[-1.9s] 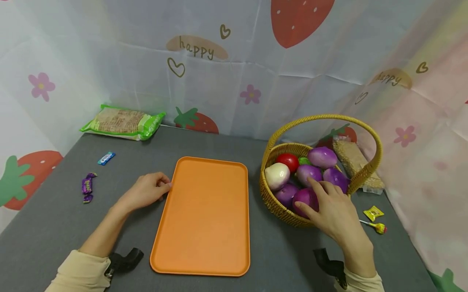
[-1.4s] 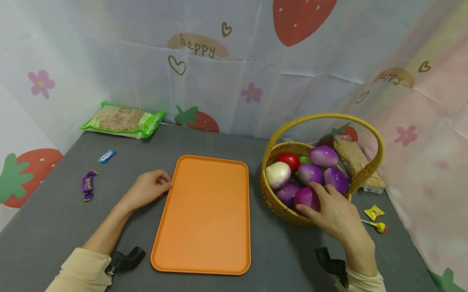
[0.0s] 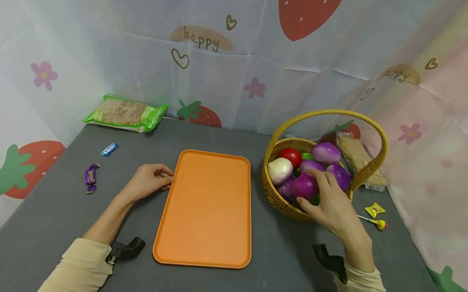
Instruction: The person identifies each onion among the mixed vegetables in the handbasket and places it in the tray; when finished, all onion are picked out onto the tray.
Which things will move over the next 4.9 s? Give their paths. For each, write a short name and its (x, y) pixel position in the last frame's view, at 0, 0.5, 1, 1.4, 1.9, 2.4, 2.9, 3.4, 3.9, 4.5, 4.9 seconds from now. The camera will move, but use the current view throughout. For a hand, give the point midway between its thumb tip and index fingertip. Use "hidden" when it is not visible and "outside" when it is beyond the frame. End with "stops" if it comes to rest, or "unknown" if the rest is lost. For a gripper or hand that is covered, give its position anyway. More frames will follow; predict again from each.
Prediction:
magenta onion: (305, 187) (300, 189) (265, 199) (244, 214) (235, 217) (228, 231) (223, 231) (220, 236) stops
right hand: (295, 183) (293, 185) (261, 190) (239, 209) (232, 211) (226, 224) (223, 225) (232, 211) (307, 167) (322, 170) (324, 173)

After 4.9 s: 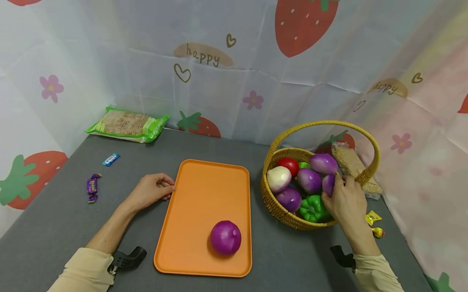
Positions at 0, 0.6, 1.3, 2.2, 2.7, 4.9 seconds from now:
dark purple onion: (331, 184) (322, 182) (257, 234) (241, 234) (236, 233) (233, 228)
right hand: (321, 180) (312, 177) (253, 234) (236, 238) (234, 236) (309, 151)

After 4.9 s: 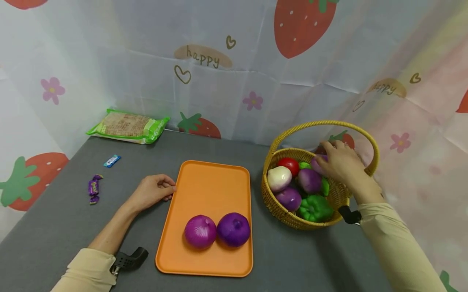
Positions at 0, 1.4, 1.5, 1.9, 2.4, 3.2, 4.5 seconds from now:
light purple onion: (321, 164) (295, 186) (286, 198) (255, 246) (246, 246) (237, 239) (235, 230)
right hand: (309, 151) (287, 185) (278, 197) (246, 246) (239, 247) (234, 241) (234, 231)

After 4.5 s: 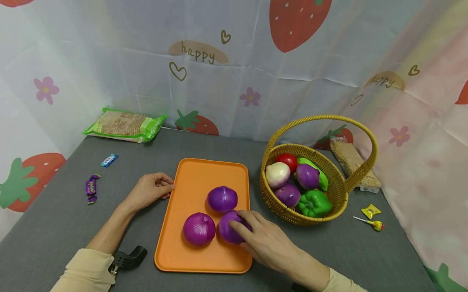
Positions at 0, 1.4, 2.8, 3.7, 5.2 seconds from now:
white onion: (277, 174) (277, 174) (275, 176) (260, 210) (237, 235)
right hand: (232, 228) (239, 211) (267, 172) (253, 208) (234, 234)

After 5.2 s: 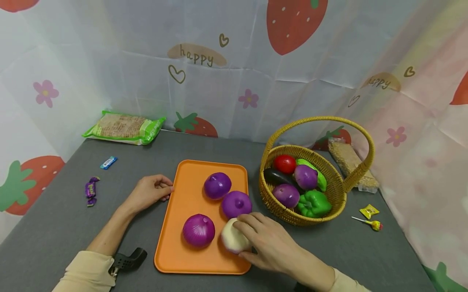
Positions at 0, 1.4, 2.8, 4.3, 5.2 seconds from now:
right hand: (233, 235) (228, 230) (258, 191) (293, 174) (288, 173)

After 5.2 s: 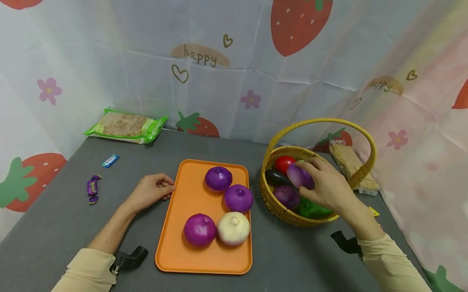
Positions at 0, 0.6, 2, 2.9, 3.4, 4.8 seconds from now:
light purple onion: (300, 175) (263, 221) (237, 222) stops
right hand: (290, 174) (259, 222) (236, 224) (236, 217) (235, 217) (253, 196)

